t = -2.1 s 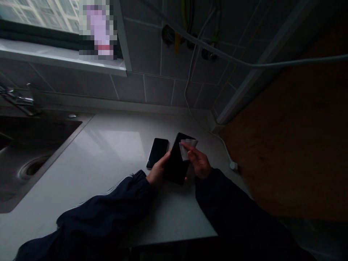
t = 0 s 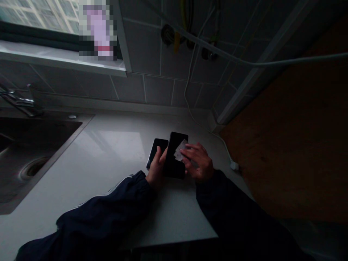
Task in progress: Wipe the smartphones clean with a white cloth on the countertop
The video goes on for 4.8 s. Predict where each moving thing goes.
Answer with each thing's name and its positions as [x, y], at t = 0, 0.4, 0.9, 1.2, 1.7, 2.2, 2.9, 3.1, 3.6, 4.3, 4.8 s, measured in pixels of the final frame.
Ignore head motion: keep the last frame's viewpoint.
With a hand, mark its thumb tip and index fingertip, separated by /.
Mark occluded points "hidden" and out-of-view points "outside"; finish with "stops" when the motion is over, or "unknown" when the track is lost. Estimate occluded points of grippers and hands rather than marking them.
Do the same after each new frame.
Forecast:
large black smartphone: [176, 155] [177, 156] [176, 157] [176, 157] [180, 165] [177, 158] [178, 157] [178, 156] [176, 154] [178, 157] [182, 159]
small white cloth: [181, 151] [173, 156] [178, 151] [177, 154] [183, 144] [182, 151] [187, 149] [190, 148] [193, 151] [193, 162] [193, 162]
left hand: [162, 146]/[178, 144] [161, 146]/[179, 146] [160, 146]/[177, 145] [159, 146]/[177, 145] [169, 150]/[183, 148] [163, 147]/[179, 146] [166, 148]/[178, 146] [166, 147]/[178, 145] [161, 146]/[176, 145] [166, 148]/[183, 150] [180, 158]/[178, 149]
right hand: [184, 160]/[178, 153] [178, 171]/[170, 162] [180, 164]/[175, 157] [181, 163]/[176, 159] [185, 157]/[181, 144] [183, 157]/[179, 155] [187, 149]/[190, 149] [189, 147]/[191, 150] [193, 147]/[195, 151] [187, 148]/[188, 155] [185, 150]/[187, 155]

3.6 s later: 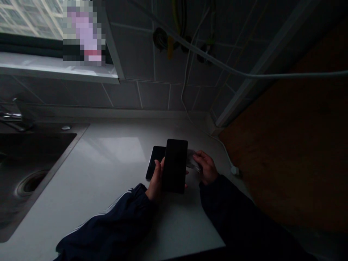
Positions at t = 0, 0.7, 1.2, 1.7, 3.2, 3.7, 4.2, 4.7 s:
large black smartphone: [175, 165] [178, 169] [182, 171] [182, 171] [178, 176] stops
pink-backed smartphone: [156, 162] [156, 162] [156, 162] [156, 162] [159, 161] [160, 160] [159, 157] [164, 157]
small white cloth: [193, 159] [193, 171] [194, 170] [192, 167] [188, 164] [189, 163] [189, 163] [192, 159]
left hand: [159, 158]/[175, 154] [165, 159]/[183, 159] [180, 168]/[177, 156] [160, 170]/[156, 161] [166, 172]/[151, 161] [167, 171]/[151, 162] [162, 159]/[159, 159] [166, 160]/[166, 152]
right hand: [193, 156]/[195, 159] [186, 157]/[188, 163] [184, 159]/[187, 162] [183, 159]/[185, 160] [180, 164]/[182, 152] [182, 162]/[182, 153] [182, 161]/[182, 155] [191, 152]/[188, 146]

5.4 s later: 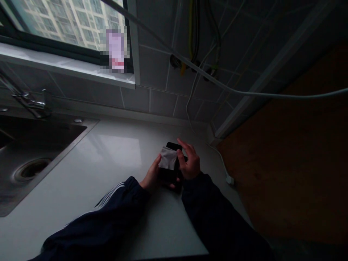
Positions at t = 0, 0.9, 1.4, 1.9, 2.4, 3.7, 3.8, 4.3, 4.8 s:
pink-backed smartphone: [170, 162] [171, 161] [163, 157] [167, 160] [163, 159] [166, 162] [166, 162] [169, 166] [164, 159]
small white cloth: [168, 158] [169, 151] [161, 159] [168, 152] [160, 165] [157, 170] [160, 165] [173, 152] [162, 168]
left hand: [162, 155]/[178, 159] [163, 158]/[173, 153] [151, 151]/[169, 152] [155, 151]/[171, 150] [151, 151]/[169, 153] unknown
right hand: [179, 151]/[177, 142] [166, 170]/[170, 149] [156, 178]/[155, 159] [164, 168]/[167, 151] [160, 181]/[156, 167] [157, 191]/[153, 170] [158, 185]/[155, 165] [172, 164]/[170, 150] [165, 176]/[157, 171]

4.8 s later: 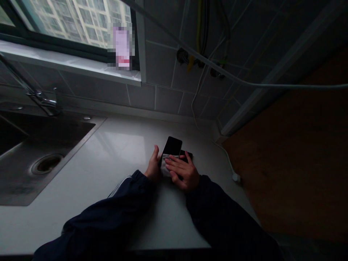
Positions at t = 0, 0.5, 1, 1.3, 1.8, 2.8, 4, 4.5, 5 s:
pink-backed smartphone: [171, 156] [175, 161] [177, 167] [175, 163] [171, 152] [175, 145] [167, 153] [173, 165] [173, 165]
small white cloth: [169, 165] [181, 149] [179, 152] [173, 158] [172, 156] [188, 158] [192, 149] [183, 152] [174, 152]
left hand: [158, 146]/[177, 152] [170, 151]/[187, 162] [173, 153]/[188, 162] [168, 149]/[183, 156] [166, 147]/[176, 147] [174, 156]/[170, 143] [160, 143]/[180, 154] [168, 152]/[184, 164] [167, 150]/[182, 154]
right hand: [173, 172]/[164, 167] [183, 158]/[181, 145] [179, 161]/[176, 149] [174, 168]/[169, 159] [171, 171]/[168, 156] [184, 152]/[184, 151] [196, 147]/[195, 147] [178, 162]/[178, 147] [171, 177]/[168, 157]

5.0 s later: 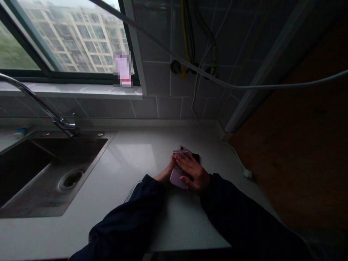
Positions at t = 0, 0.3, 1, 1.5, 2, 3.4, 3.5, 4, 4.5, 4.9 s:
pink-backed smartphone: [181, 168] [181, 171] [179, 165] [181, 168] hidden [180, 166] [180, 166] [182, 167] [176, 161] [171, 159]
small white cloth: [180, 155] [184, 154] [182, 164] [187, 156] [186, 155] [181, 158] [181, 158] [184, 159] [178, 168] [179, 167]
left hand: [174, 154]/[189, 157] [174, 155]/[193, 166] [168, 152]/[191, 157] [172, 159]/[191, 161] unknown
right hand: [180, 179]/[175, 160] [184, 171]/[178, 156] [187, 172]/[179, 159] [185, 168]/[185, 149] [185, 166]/[186, 148] [181, 172]/[178, 155] [181, 171]/[179, 154] [182, 168]/[182, 151] [179, 180]/[175, 160] [181, 176]/[177, 161]

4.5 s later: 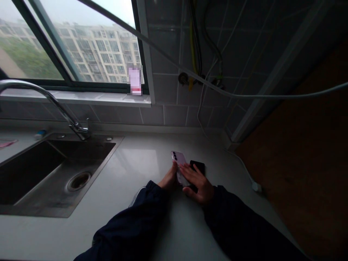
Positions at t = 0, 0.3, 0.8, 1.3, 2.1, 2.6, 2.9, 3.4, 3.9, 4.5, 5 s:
pink-backed smartphone: [181, 169] [175, 167] [181, 170] [186, 175] [186, 176] [177, 166] [179, 167] [183, 174] stops
small white cloth: [183, 176] [184, 175] [184, 178] [188, 165] [189, 163] [181, 174] [181, 173] [188, 164] [186, 167] [185, 168] [184, 169]
left hand: [175, 159]/[190, 164] [174, 157]/[182, 160] [179, 167]/[187, 165] [182, 171]/[191, 168] [184, 176]/[191, 176] [171, 156]/[187, 160] [173, 157]/[188, 161] [180, 168]/[192, 168] [179, 165]/[191, 162] [179, 164]/[191, 162] [179, 166]/[190, 165]
right hand: [183, 189]/[179, 168] [186, 185]/[181, 169] [183, 196]/[180, 166] [183, 193]/[186, 162] [187, 182]/[190, 158] [180, 189]/[178, 167] [180, 188]/[180, 165] [183, 182]/[189, 160] [182, 187]/[184, 163] [182, 185]/[183, 163] [179, 191]/[182, 165]

